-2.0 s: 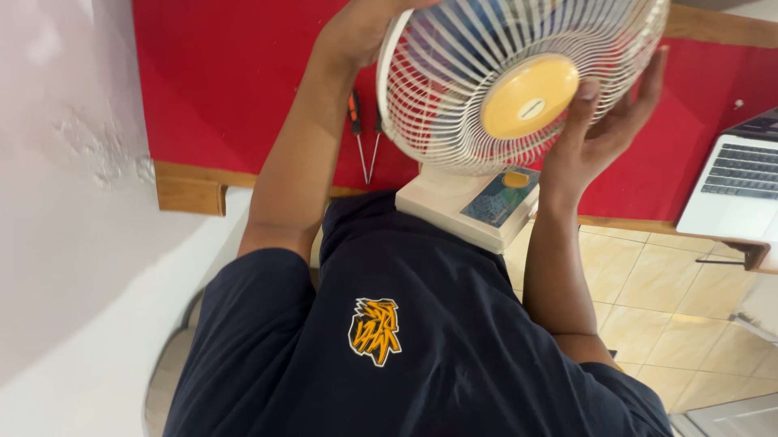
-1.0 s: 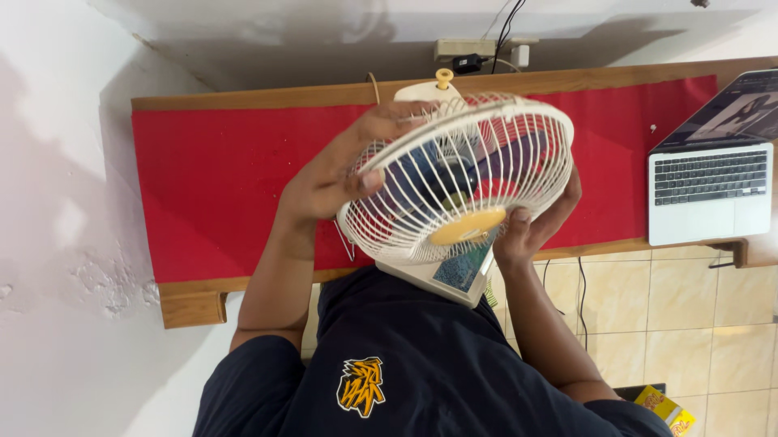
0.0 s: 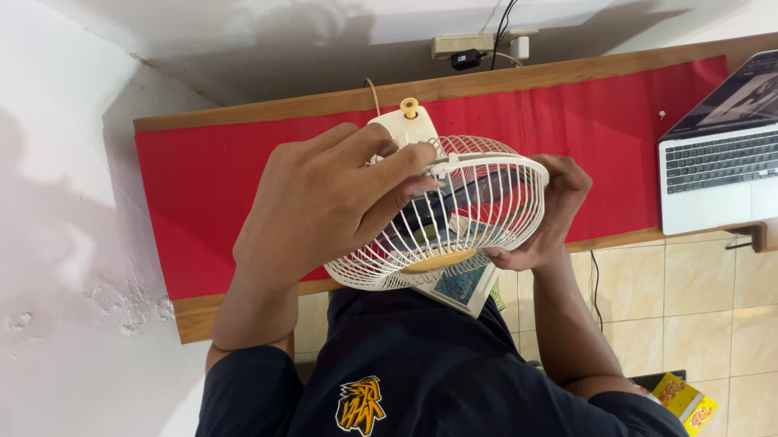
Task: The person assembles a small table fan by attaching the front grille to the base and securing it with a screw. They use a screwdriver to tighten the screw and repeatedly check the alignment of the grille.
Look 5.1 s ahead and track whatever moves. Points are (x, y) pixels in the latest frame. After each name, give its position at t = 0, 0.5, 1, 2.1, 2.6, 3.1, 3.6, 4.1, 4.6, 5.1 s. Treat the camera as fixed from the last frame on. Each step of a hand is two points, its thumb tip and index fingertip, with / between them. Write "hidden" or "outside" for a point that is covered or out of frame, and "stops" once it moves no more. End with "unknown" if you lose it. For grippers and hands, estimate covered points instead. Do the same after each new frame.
cream table fan with blue blades: (438, 209) (426, 210) (424, 211) (425, 212) (423, 214) (418, 211) (422, 212) stops
white front grille with yellow cap: (440, 227) (429, 228) (430, 227) (427, 229) (426, 232) (420, 225) (424, 228) stops
left hand: (427, 182)/(419, 153) (417, 190)/(387, 174) (413, 199)/(400, 172) (391, 205)/(409, 161) (393, 206)/(394, 171) (394, 188)/(385, 134) (377, 182)/(390, 153) (377, 197)/(386, 168) (377, 210)/(400, 183) (396, 209)/(410, 163)
right hand: (487, 242)/(549, 167) (474, 241)/(535, 160) (480, 236)/(535, 155) (478, 241)/(544, 156) (479, 240)/(543, 156) (473, 231)/(537, 152) (482, 234)/(543, 150) stops

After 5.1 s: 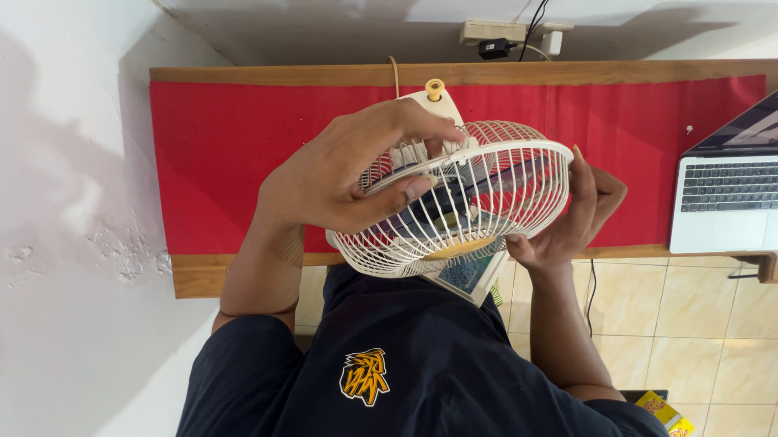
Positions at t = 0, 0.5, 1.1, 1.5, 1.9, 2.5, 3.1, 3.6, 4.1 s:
cream table fan with blue blades: (452, 197) (455, 195) (453, 195) (461, 197) (449, 187) (417, 177) (412, 184) (428, 171) (433, 154)
white front grille with yellow cap: (453, 212) (459, 207) (458, 207) (468, 206) (437, 189) (394, 163) (388, 163) (436, 126) (458, 109)
left hand: (430, 183)/(452, 137) (445, 165)/(463, 131) (429, 155)/(477, 121) (431, 186)/(464, 122) (380, 144)/(414, 94) (336, 104)/(335, 66) (284, 112)/(298, 70) unknown
right hand: (505, 229)/(574, 154) (459, 276)/(541, 200) (439, 256)/(536, 197) (448, 256)/(532, 188) (536, 190)/(552, 147) (481, 184)/(478, 172) (486, 193)/(479, 154) (483, 148)/(474, 107) (500, 141)/(486, 108)

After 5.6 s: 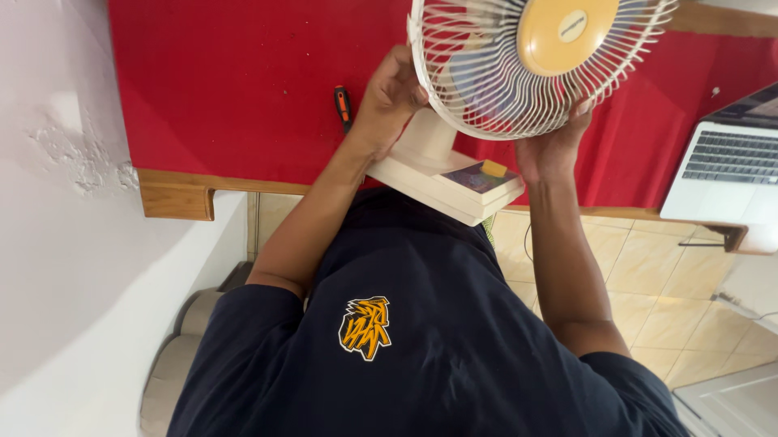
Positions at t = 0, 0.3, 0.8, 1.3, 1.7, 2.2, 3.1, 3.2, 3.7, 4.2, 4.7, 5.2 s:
cream table fan with blue blades: (480, 103) (469, 108) (467, 108) (474, 107) (486, 95) (487, 94) (478, 105) (479, 105) (478, 107) (470, 110) (482, 106) (512, 106)
white front grille with yellow cap: (547, 46) (526, 60) (517, 72) (525, 73) (538, 73) (542, 75) (534, 83) (536, 82) (533, 84) (523, 87) (524, 86) (548, 88)
left hand: (428, 86)/(431, 64) (432, 78)/(435, 61) (441, 83)/(440, 67) (449, 107)/(450, 91) (475, 123)/(469, 106) (471, 111)/(465, 103) (484, 91)/(478, 69) (486, 91)/(477, 72) (481, 87)/(470, 70) outside/(505, 10) outside outside
right hand: (592, 105)/(560, 62) (571, 106)/(538, 70) (559, 110)/(513, 84) (451, 149)/(552, 99) (449, 146)/(542, 100) (456, 140)/(539, 103) (576, 82)/(554, 75) (575, 81)/(553, 74) (572, 83)/(552, 90) (573, 84)/(549, 78) (578, 91)/(567, 77) (600, 102)/(619, 68)

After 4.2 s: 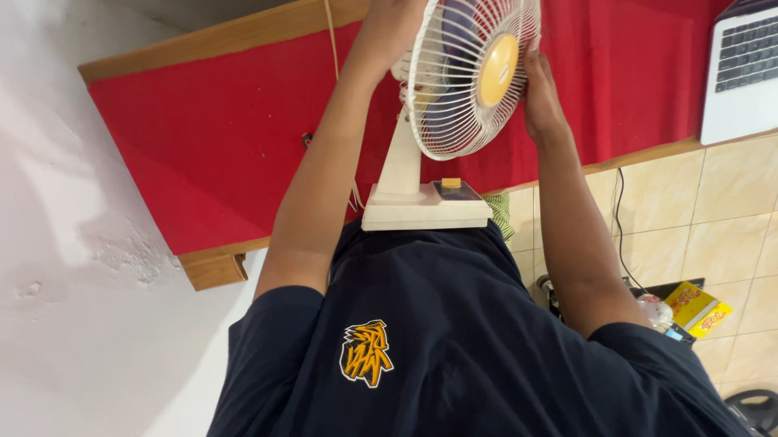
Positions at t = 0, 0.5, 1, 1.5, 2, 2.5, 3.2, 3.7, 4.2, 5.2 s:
cream table fan with blue blades: (438, 112) (436, 110) (440, 114) (439, 117) (439, 120) (418, 117) (399, 125) (386, 131) (380, 132) (384, 125)
white front grille with yellow cap: (481, 70) (470, 76) (468, 85) (464, 83) (462, 87) (422, 80) (377, 84) (337, 95) (333, 98) (334, 88)
left hand: outside/(431, 8) outside (397, 6)/outside outside outside outside outside outside (262, 3)/outside (283, 8)/outside
right hand: (534, 46)/(515, 45) (532, 56)/(523, 44) (539, 71)/(557, 23) (539, 67)/(560, 16) (537, 81)/(554, 22) (527, 94)/(526, 24) (473, 140)/(482, 68) (438, 167)/(464, 118) (434, 166)/(443, 148) (441, 147)/(453, 82)

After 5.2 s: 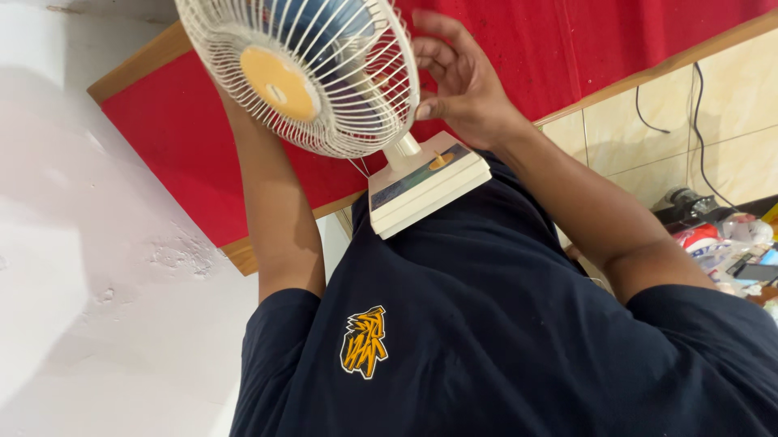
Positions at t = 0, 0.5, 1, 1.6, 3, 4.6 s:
cream table fan with blue blades: (359, 100) (364, 97) (384, 76) (376, 90) (392, 107) (381, 106)
white front grille with yellow cap: (294, 73) (313, 68) (340, 46) (341, 66) (331, 87) (336, 89)
left hand: outside outside outside (348, 73)/(275, 18) (342, 106)/(266, 43) (381, 111)/(325, 62)
right hand: (419, 111)/(417, 32) (403, 122)/(417, 63) (408, 99)/(435, 44) (402, 78)/(403, 20) (379, 67)/(379, 39) (385, 45)/(383, 36)

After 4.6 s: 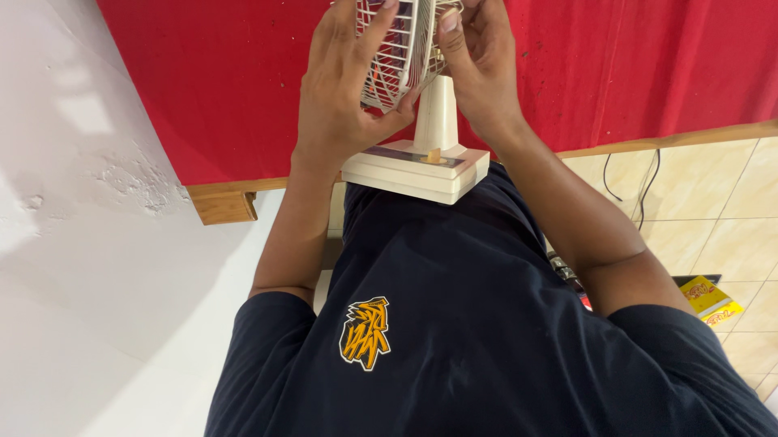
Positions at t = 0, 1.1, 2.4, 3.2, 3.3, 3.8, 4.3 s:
cream table fan with blue blades: (425, 83) (432, 51) (423, 59) stops
white front grille with yellow cap: (382, 49) hidden outside outside outside outside outside
right hand: (451, 20)/(446, 12) (526, 6)/outside (400, 9)/outside (408, 16)/(400, 5) (409, 17)/(403, 13) (415, 15)/(417, 24) (410, 7)/(419, 23)

